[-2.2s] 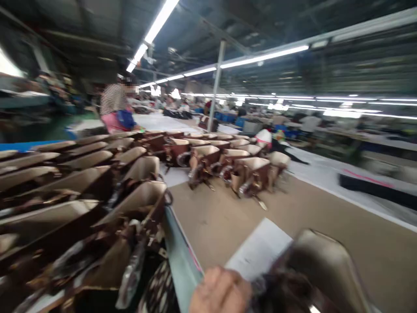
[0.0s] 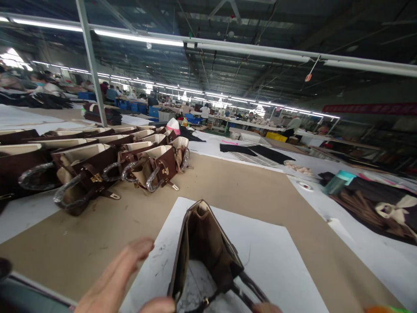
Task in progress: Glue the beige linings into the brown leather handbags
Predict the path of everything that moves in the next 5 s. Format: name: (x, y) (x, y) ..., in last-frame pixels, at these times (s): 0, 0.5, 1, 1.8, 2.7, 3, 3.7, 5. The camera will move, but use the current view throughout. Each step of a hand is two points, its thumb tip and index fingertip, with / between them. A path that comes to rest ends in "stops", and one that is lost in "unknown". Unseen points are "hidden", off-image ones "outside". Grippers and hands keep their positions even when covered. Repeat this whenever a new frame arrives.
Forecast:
brown leather handbag with beige lining: (204, 256) (208, 261) (216, 257) (220, 258) (222, 251) (223, 249) stops

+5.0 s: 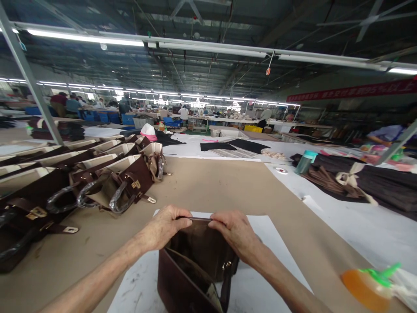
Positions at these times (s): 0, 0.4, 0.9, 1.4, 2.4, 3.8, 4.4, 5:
brown leather handbag with beige lining: (195, 264) (194, 270) (195, 267) (196, 273) (200, 272) (188, 279) (186, 280) (186, 273)
left hand: (191, 221)/(189, 230) (191, 222)/(189, 231) (188, 224)/(184, 236) (188, 227)/(184, 238) (182, 226)/(182, 234) (165, 269)/(171, 253) (162, 257)/(168, 247) (160, 241)/(171, 235)
right hand: (211, 222)/(213, 231) (196, 222)/(199, 234) (233, 223)/(235, 234) (234, 231)/(233, 239) (190, 224)/(189, 227) (213, 240)/(202, 226) (205, 226)/(207, 235) (201, 221)/(207, 230)

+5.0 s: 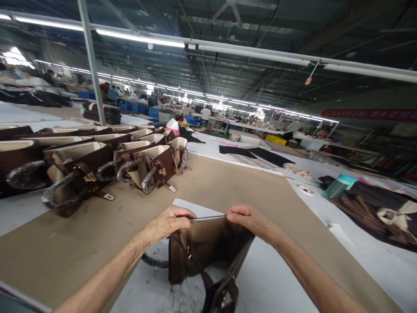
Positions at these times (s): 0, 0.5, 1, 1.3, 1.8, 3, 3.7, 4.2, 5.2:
brown leather handbag with beige lining: (210, 257) (211, 257) (220, 260) (220, 260) (219, 262) (219, 267) (219, 267) (215, 268) (212, 269)
left hand: (189, 224)/(196, 222) (197, 221)/(197, 227) (199, 222)/(211, 221) (199, 225)/(213, 225) (217, 222)/(217, 226) (220, 226)/(221, 234) (222, 222)/(220, 233) (204, 231)/(200, 244) (187, 236)/(190, 235)
right hand: (227, 216)/(231, 226) (228, 217)/(235, 228) (231, 217)/(240, 230) (234, 220)/(241, 232) (234, 220)/(241, 233) (236, 222)/(241, 233) (234, 219)/(241, 233) (228, 223)/(233, 234) (204, 234)/(205, 230)

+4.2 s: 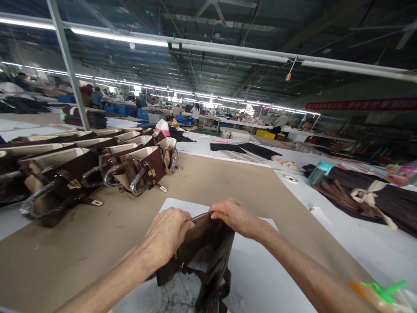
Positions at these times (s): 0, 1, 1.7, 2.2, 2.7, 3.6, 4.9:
brown leather handbag with beige lining: (201, 256) (198, 258) (193, 246) (200, 247) (202, 247) (203, 248) (204, 232)
left hand: (190, 224)/(187, 237) (173, 230)/(177, 229) (170, 215)/(177, 210) (184, 210)/(190, 210) (186, 208)/(191, 210) (185, 208)/(187, 213) (159, 214)/(157, 204)
right hand: (213, 215)/(217, 224) (191, 228)/(192, 224) (188, 210)/(190, 218) (204, 213)/(198, 210) (208, 211)/(206, 215) (203, 212)/(205, 217) (230, 200)/(226, 200)

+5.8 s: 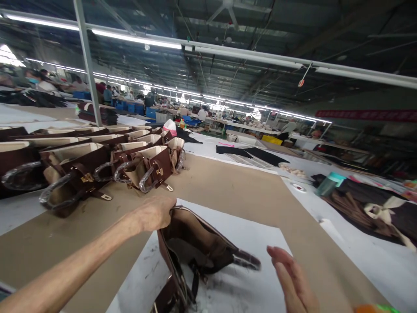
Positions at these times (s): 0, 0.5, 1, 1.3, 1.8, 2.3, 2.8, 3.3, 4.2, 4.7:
brown leather handbag with beige lining: (201, 246) (195, 256) (193, 255) (193, 258) (193, 259) (188, 262) (201, 261) (210, 263) (221, 264) (225, 257)
right hand: (273, 264)/(272, 250) (228, 242)/(228, 246) (230, 232)/(229, 240) (229, 231)/(235, 242) (229, 229)/(227, 238) (203, 228)/(213, 240) (208, 223)/(215, 237) (207, 219)/(209, 226) (232, 225)/(233, 234) (238, 227)/(240, 235)

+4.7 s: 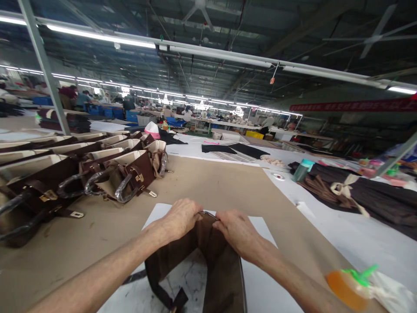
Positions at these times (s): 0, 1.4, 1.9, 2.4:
brown leather handbag with beige lining: (205, 256) (188, 253) (185, 251) (184, 256)
left hand: (198, 218)/(198, 224) (173, 239)/(169, 239) (173, 227)/(169, 236) (163, 230)/(164, 239)
right hand: (217, 224)/(220, 232) (192, 217)/(195, 220) (187, 213)/(196, 221) (182, 218)/(191, 224)

